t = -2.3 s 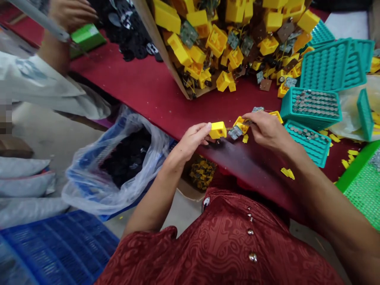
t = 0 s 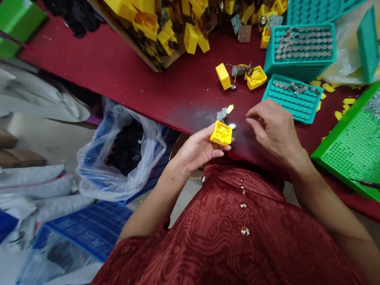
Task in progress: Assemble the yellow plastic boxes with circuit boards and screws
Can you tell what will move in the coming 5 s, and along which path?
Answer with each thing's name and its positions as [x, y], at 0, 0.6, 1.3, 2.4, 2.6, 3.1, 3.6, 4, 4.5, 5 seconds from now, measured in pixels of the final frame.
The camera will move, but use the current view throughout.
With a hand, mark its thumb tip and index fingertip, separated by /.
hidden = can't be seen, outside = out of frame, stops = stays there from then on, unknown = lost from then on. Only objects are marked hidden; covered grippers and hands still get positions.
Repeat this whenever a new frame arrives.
yellow plastic box: [221, 134] [227, 132] [239, 129] [257, 136] [256, 137] [260, 141] [258, 138] [258, 141] [248, 142] [229, 133]
small gray circuit board: [222, 115] [229, 118] [240, 115] [266, 121] [264, 120] [271, 121] [263, 121] [265, 123] [261, 122] [230, 136]
small round wired buzzer: [233, 126] [249, 128] [259, 125] [258, 141] [259, 139] [260, 140] [260, 141] [260, 145] hidden hidden
left hand: [220, 122]/[228, 130] [231, 123]/[231, 130] [239, 120]/[243, 125] [263, 134]/[265, 129] [276, 138]/[265, 129] [280, 146]/[264, 133] [272, 144]/[263, 129] [279, 148]/[262, 134] [269, 139]/[254, 135] [223, 126]/[236, 127]
right hand: [246, 118]/[241, 119] [249, 124]/[245, 125] [260, 126]/[256, 128] [263, 143]/[256, 140] [278, 140]/[272, 133] [291, 136]/[288, 132] [272, 142]/[278, 132] [278, 129]/[278, 126] [259, 119]/[263, 118] [235, 140]/[228, 143]

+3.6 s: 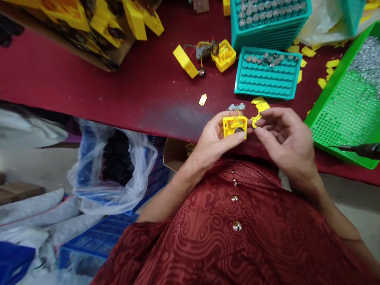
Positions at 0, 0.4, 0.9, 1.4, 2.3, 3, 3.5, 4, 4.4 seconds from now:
yellow plastic box: [235, 127] [236, 131] [227, 134] [203, 128] [220, 133] [224, 131] [238, 130] [263, 129] [276, 134]
small gray circuit board: [237, 107] [240, 109] [236, 109] [201, 133] [220, 135] [224, 132] [239, 131] [263, 129] [276, 135]
gray electric screwdriver: [369, 150] [369, 150] [369, 150] [369, 150] [369, 150] [369, 150] [369, 150] outside outside
left hand: [250, 133]/[240, 116] [258, 136]/[241, 122] [245, 127]/[233, 125] [193, 123]/[211, 119] [217, 142]/[225, 118] [229, 129]/[230, 116] [241, 128]/[239, 114] [278, 128]/[267, 112] [293, 133]/[278, 119]
right hand: [253, 129]/[258, 116] [256, 114]/[257, 109] [231, 105]/[239, 103] [207, 136]/[199, 142] [226, 132]/[220, 131] [231, 126]/[226, 124] [252, 140]/[249, 139] unknown

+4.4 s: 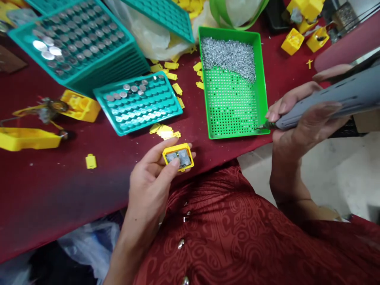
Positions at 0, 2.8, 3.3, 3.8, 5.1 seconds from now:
yellow plastic box: [179, 158] [200, 166] [145, 166] [119, 172] [114, 164]
small gray circuit board: [179, 158] [202, 167] [144, 167] hidden hidden
gray electric screwdriver: [332, 99] hidden hidden [216, 161] [216, 161]
left hand: [187, 151]/[177, 139] [203, 168]/[208, 170] [138, 166]/[146, 145] [106, 164]/[124, 154] [102, 160]/[116, 146]

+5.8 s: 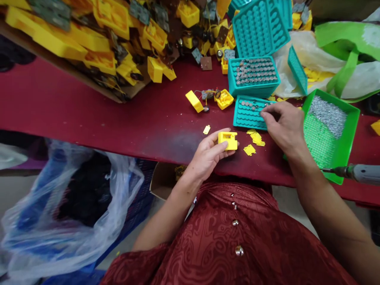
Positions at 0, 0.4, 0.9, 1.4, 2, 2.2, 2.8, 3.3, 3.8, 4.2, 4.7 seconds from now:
yellow plastic box: [228, 141] [237, 149] [239, 148] [240, 145] [242, 143] [241, 148] [226, 145] [229, 139] [239, 141] [242, 142] [248, 146]
silver button battery: [262, 112] [237, 140] [252, 136] [250, 139] [244, 141] hidden hidden hidden hidden hidden hidden
silver button battery: hidden hidden hidden hidden hidden hidden [255, 107] [258, 114] [239, 139] hidden hidden
left hand: [233, 141]/[231, 130] [244, 144]/[245, 143] [239, 142]/[242, 140] [243, 141]/[244, 137] [245, 147]/[244, 134] [245, 151]/[246, 139] [227, 140]/[227, 135] [230, 137]/[229, 129] [240, 142]/[239, 131] [242, 148]/[242, 133] [250, 148]/[248, 136]
right hand: [260, 114]/[258, 115] [241, 140]/[236, 143] [252, 134]/[249, 135] [249, 138]/[248, 136] [245, 140]/[254, 137] [236, 148]/[252, 143] [254, 111]/[252, 111] [254, 116]/[254, 117] [241, 138]/[241, 140] [244, 142]/[254, 138] [247, 146]/[260, 140]

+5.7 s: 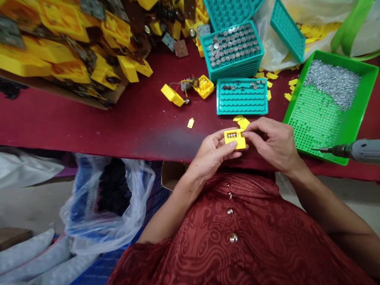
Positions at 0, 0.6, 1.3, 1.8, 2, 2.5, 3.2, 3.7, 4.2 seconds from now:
yellow plastic box: [235, 139] [210, 129] [212, 131] [227, 131] [227, 131] [227, 134] [227, 133] [233, 140] [258, 139]
yellow battery cover: hidden [236, 137] [240, 119] [229, 130] [227, 130] [227, 132] [228, 130] [233, 136] [258, 136]
silver button battery: [229, 135] [204, 126] [207, 129] hidden hidden hidden hidden hidden hidden
silver button battery: [233, 135] [207, 125] [210, 128] hidden hidden hidden hidden hidden hidden
left hand: [242, 142]/[239, 130] [217, 131]/[212, 120] [219, 131]/[214, 121] [229, 135]/[225, 120] [228, 136]/[226, 120] [227, 139]/[226, 122] [225, 130]/[227, 126] [241, 144]/[235, 130] [269, 144]/[256, 130]
right hand: [241, 130]/[241, 135] [241, 136]/[239, 140] [238, 116]/[236, 117] [232, 128]/[232, 127] [231, 130]/[232, 129] [233, 130]/[232, 130] [230, 130]/[228, 126] [235, 138]/[235, 134] unknown

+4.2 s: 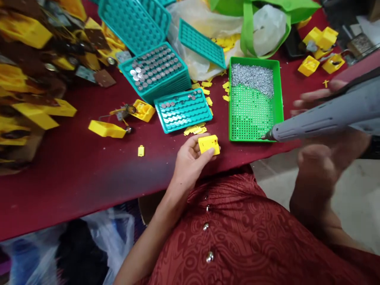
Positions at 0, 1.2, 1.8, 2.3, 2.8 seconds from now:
left hand: [218, 147]/[207, 137] [222, 145]/[212, 136] [219, 140]/[213, 136] stops

